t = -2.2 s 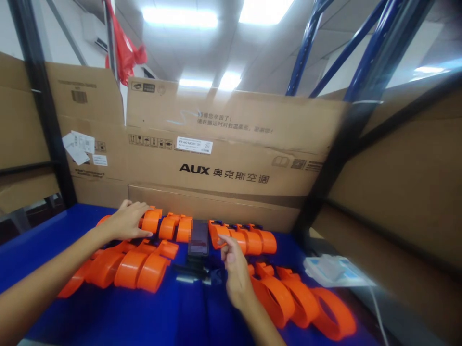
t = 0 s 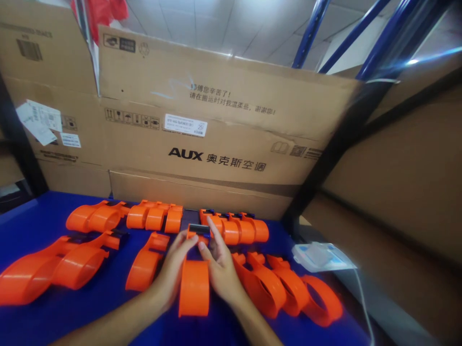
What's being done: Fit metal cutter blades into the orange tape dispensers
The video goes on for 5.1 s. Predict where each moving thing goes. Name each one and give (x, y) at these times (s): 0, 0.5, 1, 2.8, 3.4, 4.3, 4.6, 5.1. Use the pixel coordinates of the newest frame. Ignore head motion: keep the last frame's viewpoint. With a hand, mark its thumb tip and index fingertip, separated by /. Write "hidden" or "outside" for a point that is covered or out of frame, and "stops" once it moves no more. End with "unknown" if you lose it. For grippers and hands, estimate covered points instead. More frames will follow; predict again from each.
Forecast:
orange tape dispenser: (194, 280) (184, 282) (188, 286) hidden (191, 301) (186, 302) (186, 298) (190, 301)
black blade cover: (199, 229) (192, 228) (195, 231) hidden (193, 240) (190, 240) (188, 236) (188, 242)
right hand: (201, 241)/(208, 216) (200, 244)/(200, 249) (203, 251)/(204, 262) (212, 262)/(207, 270) (204, 253)/(205, 233) (202, 255)/(200, 236) (204, 256)/(198, 233) (206, 258)/(198, 238)

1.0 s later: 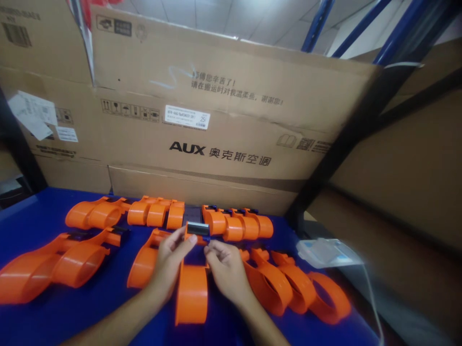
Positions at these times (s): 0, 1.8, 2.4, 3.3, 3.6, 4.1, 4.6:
orange tape dispenser: (192, 285) hidden (195, 300) stops
black blade cover: (198, 229) hidden (196, 238) (193, 238) (191, 234) (191, 239) (190, 237)
right hand: (206, 249)/(208, 260) (216, 259)/(211, 268) (208, 251)/(208, 230) (206, 253)/(203, 233) stops

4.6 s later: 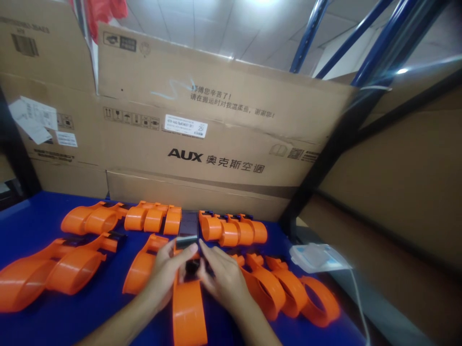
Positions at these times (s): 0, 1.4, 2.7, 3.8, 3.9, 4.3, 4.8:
silver cutter blade: hidden hidden hidden (190, 242) (193, 244) (200, 242) (203, 238)
dark blue side plate: (200, 250) (214, 254) hidden hidden hidden hidden hidden
left hand: (196, 243)/(194, 247) (189, 240)/(190, 252) (196, 245)/(196, 249) (190, 242)/(192, 257) (194, 245)/(196, 252) (204, 255)/(199, 245) (201, 251)/(195, 236)
right hand: (204, 260)/(198, 239) (211, 253)/(206, 248) (203, 255)/(197, 240) (207, 245)/(202, 247) (209, 243)/(203, 243) (207, 245)/(206, 245) (212, 240)/(209, 241)

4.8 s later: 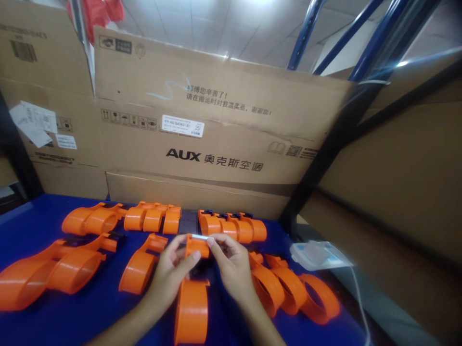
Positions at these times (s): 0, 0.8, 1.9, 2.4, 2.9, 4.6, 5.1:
orange tape dispenser: (191, 301) (154, 295) (187, 278) (208, 266) (125, 251) (130, 268) (130, 268)
orange tape dispenser: (77, 267) (77, 267) (77, 267) (77, 267) hidden hidden (143, 237)
black blade cover: (115, 236) (115, 236) (115, 236) hidden hidden hidden (169, 201)
left hand: (199, 250)/(194, 235) (166, 235)/(169, 250) unknown
right hand: (210, 239)/(207, 240) (216, 238)/(215, 241) (199, 301)/(195, 237) (229, 282)/(205, 244) (223, 267)/(207, 242) (224, 258)/(204, 254) (209, 253)/(200, 240)

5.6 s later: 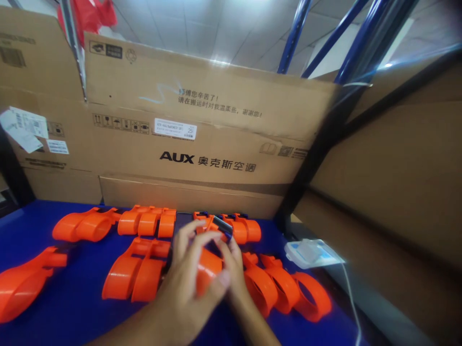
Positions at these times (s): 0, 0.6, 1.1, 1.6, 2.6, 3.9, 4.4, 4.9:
orange tape dispenser: (123, 272) (123, 272) (98, 270) (93, 271) stops
orange tape dispenser: (149, 276) (149, 276) (122, 268) stops
orange tape dispenser: (206, 264) (200, 283) (197, 284) (185, 288) (182, 294) hidden hidden hidden
black blade cover: (223, 225) (207, 230) (204, 231) (200, 231) (189, 235) hidden hidden hidden
left hand: (221, 268)/(218, 236) (174, 237)/(176, 236) (155, 233)/(156, 231) (193, 234)/(194, 226) (188, 240)/(188, 234) unknown

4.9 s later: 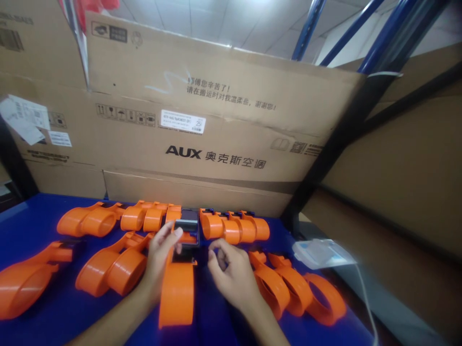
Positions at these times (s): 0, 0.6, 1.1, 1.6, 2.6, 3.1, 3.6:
black blade cover: hidden (197, 242) (196, 245) (191, 236) (192, 238) (194, 241) (189, 235)
dark blue side plate: hidden (210, 248) (209, 250) (203, 242) (205, 246) (207, 247) (222, 247)
right hand: (211, 254)/(208, 253) (209, 257)/(208, 234) (209, 260)/(206, 236) (204, 256)/(201, 233) (210, 257)/(203, 236) (209, 258)/(205, 241) (221, 241)/(216, 241)

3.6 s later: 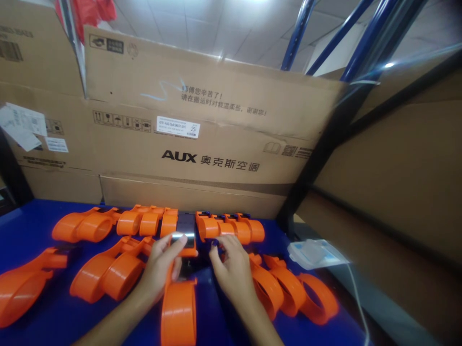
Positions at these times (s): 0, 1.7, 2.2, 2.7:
black blade cover: (184, 238) (187, 242) (204, 240) hidden
left hand: (187, 236)/(186, 248) (193, 241)/(195, 248) unknown
right hand: (216, 243)/(212, 244) (201, 256)/(194, 243) (208, 247)/(204, 238) (198, 259)/(191, 254)

